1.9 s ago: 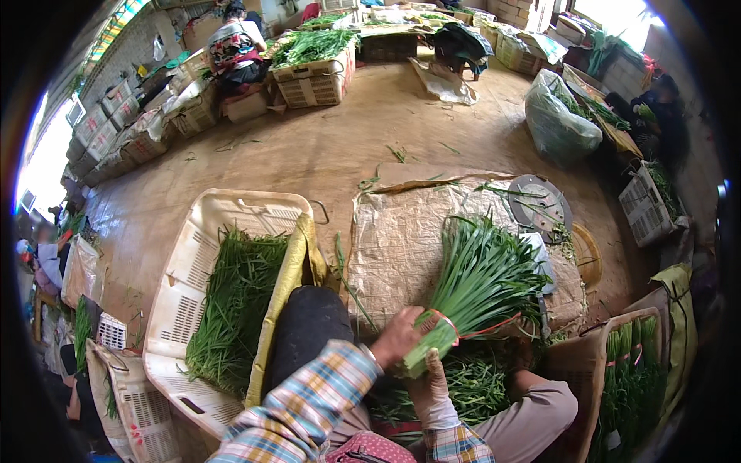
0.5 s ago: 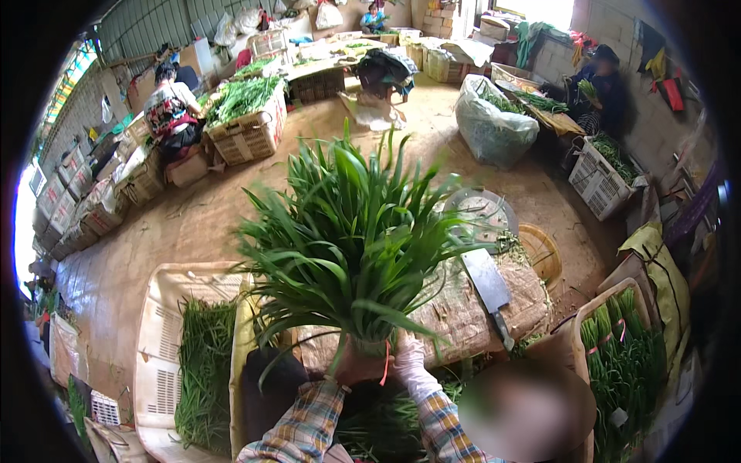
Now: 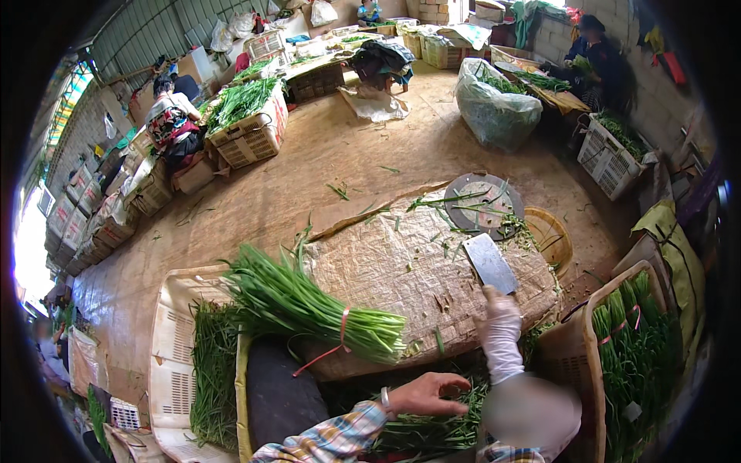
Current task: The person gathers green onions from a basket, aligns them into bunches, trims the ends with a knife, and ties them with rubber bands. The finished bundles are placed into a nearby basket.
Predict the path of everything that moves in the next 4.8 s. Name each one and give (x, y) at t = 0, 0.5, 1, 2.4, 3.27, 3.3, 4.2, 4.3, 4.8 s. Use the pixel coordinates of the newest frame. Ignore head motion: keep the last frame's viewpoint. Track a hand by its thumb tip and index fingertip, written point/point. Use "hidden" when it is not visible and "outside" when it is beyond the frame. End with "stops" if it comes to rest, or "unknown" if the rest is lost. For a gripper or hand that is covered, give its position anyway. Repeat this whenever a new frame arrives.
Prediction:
steel cleaver: (493, 271) (491, 276) (469, 301) (399, 323) (396, 336) (397, 335) (451, 294) (451, 296) (452, 301)
left hand: (459, 405)/(465, 381) (375, 352)/(392, 309) (380, 331)/(387, 303) (374, 328)/(374, 316) (378, 330)/(380, 311) (379, 331)/(381, 311) (385, 344)/(392, 322) (384, 352)/(394, 338) (392, 439)/(387, 437)
right hand: (469, 317)/(484, 289) (487, 316)/(504, 294) (457, 341)/(462, 333) (385, 356)/(396, 357) (388, 373)/(396, 373) (388, 372)/(396, 372) (449, 325)/(465, 317) (444, 325)/(463, 317) (402, 342)/(416, 330)

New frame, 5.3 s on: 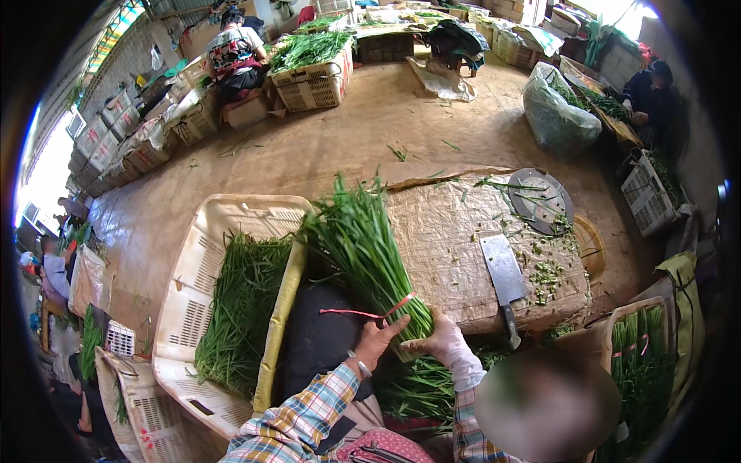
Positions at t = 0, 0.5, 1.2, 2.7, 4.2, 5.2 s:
tied bunch of green onions: (370, 264) (397, 267) (402, 269) (406, 268) (436, 268) (430, 260)
left hand: (409, 318)/(397, 312) (413, 330)/(388, 316) (417, 335)/(400, 318) (426, 331)/(394, 314) (395, 302)/(403, 317) (415, 319)/(436, 323)
right hand: (406, 345)/(426, 315) (426, 360)/(437, 341) (427, 339)/(430, 343) (422, 348)/(427, 349) (454, 343)/(443, 330) (444, 354)/(436, 363)

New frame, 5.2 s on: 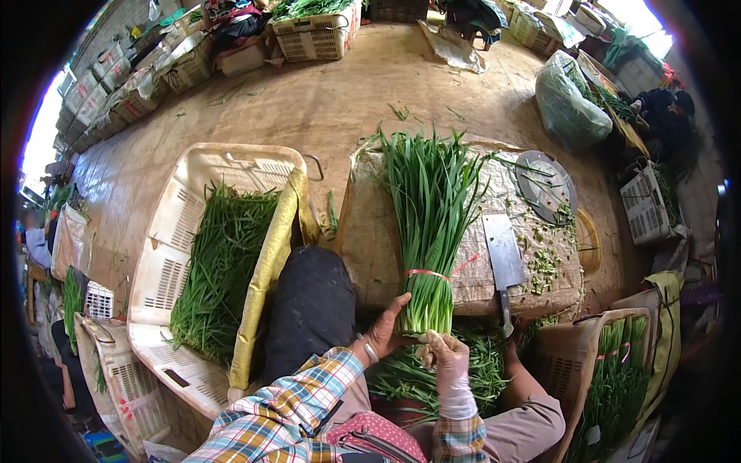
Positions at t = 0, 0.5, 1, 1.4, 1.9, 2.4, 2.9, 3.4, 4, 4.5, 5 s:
tied bunch of green onions: (428, 231) (429, 230) (459, 239) (459, 237) (454, 236) (453, 234) (427, 236) (415, 245) (412, 245) (416, 250) (418, 244)
left hand: (405, 294)/(426, 300) (412, 300)/(422, 303) (446, 341)/(413, 302) (447, 341)/(414, 305) (438, 336)/(407, 297) (426, 336)/(395, 305) (424, 290)/(389, 252) (412, 250)/(373, 230) (410, 250)/(375, 236) (420, 254)/(387, 233) (419, 251)/(379, 227)
right hand: (434, 336)/(424, 344) (436, 355)/(441, 359) (448, 338)/(463, 320) (454, 317)/(456, 320) (402, 408)/(407, 405) (439, 335)/(462, 316) (392, 336)/(438, 306) (411, 295)/(422, 283) (424, 254)/(440, 223) (427, 224)/(424, 221) (413, 269)/(421, 250)

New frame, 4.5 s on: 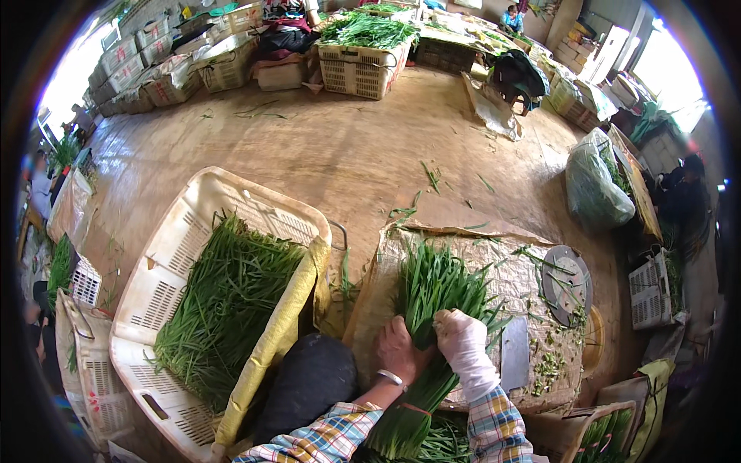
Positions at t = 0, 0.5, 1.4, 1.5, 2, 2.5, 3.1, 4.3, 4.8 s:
tied bunch of green onions: (428, 341) (432, 337) (427, 342) (426, 339) (429, 343) (415, 343) (423, 346) (441, 348) (439, 362)
left hand: (432, 345)/(403, 319) (431, 343)/(396, 311) (426, 344)/(409, 330) (425, 347)/(406, 331) (416, 346)/(418, 329) (399, 345)/(387, 334) (401, 338)/(390, 329) (426, 399)/(422, 392) (448, 402)/(408, 351)
right hand: (446, 317)/(443, 315) (425, 370)/(438, 353) (441, 354)/(453, 372) (437, 348)/(454, 365) (448, 349)/(443, 331) (415, 342)/(450, 335) (461, 385)/(483, 370) (429, 408)/(424, 391) (418, 430)/(411, 414)

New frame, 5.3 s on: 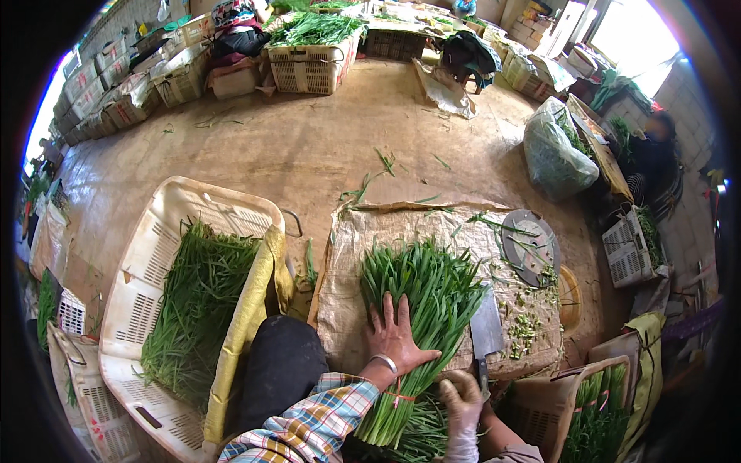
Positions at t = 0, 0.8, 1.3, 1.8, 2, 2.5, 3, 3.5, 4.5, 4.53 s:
tied bunch of green onions: (415, 330) (419, 328) (420, 327) (424, 320) (421, 319) (431, 343) (404, 335) (393, 309) (410, 318) (410, 318)
left hand: (434, 354)/(400, 295) (436, 358)/(405, 300) (439, 358)/(408, 301) (445, 359)/(416, 302) (443, 360)/(413, 303) (414, 356)/(408, 326) (399, 321)/(379, 278) (367, 263)/(333, 222) (373, 350)/(372, 313) (365, 348)/(364, 310)
right hand: (442, 386)/(452, 372) (475, 293)/(487, 277) (442, 290)/(445, 297) (425, 266)/(425, 270) (428, 226)/(429, 230) (378, 226)/(385, 219) (367, 406)/(408, 388) (367, 397)/(409, 357) (373, 437)/(404, 417) (368, 437)/(400, 417)

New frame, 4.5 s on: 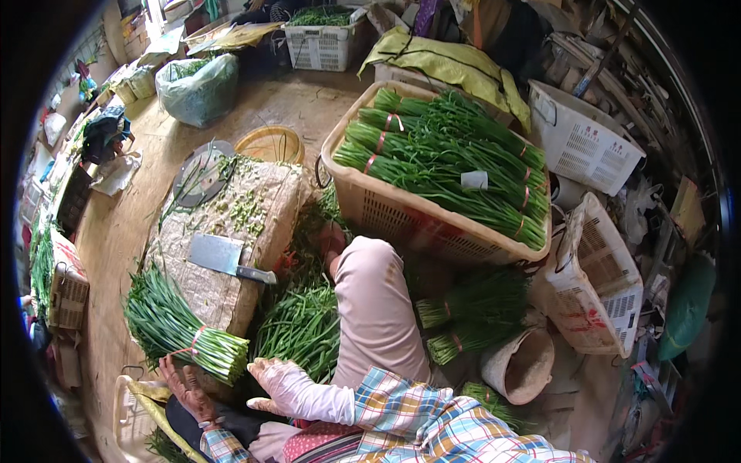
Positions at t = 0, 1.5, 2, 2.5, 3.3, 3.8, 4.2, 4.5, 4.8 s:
tied bunch of green onions: (179, 325) (142, 346) (611, 181) (477, 330) (478, 323) (478, 323) (478, 323) hidden hidden
left hand: (188, 369)/(170, 356) (226, 377)/(243, 369) (209, 384)/(232, 381) (206, 389)/(229, 389) (212, 388)/(232, 385) (215, 384)/(234, 384) (226, 381)/(245, 382) (195, 414)/(200, 409) outside
right hand: (252, 402)/(255, 367) (212, 358)/(207, 334) (584, 283)/(569, 245) (461, 328)/(465, 338) (423, 341)/(425, 350) (347, 264)/(356, 248) (282, 354)/(281, 336) (298, 349)/(302, 331) (284, 339)/(275, 325)

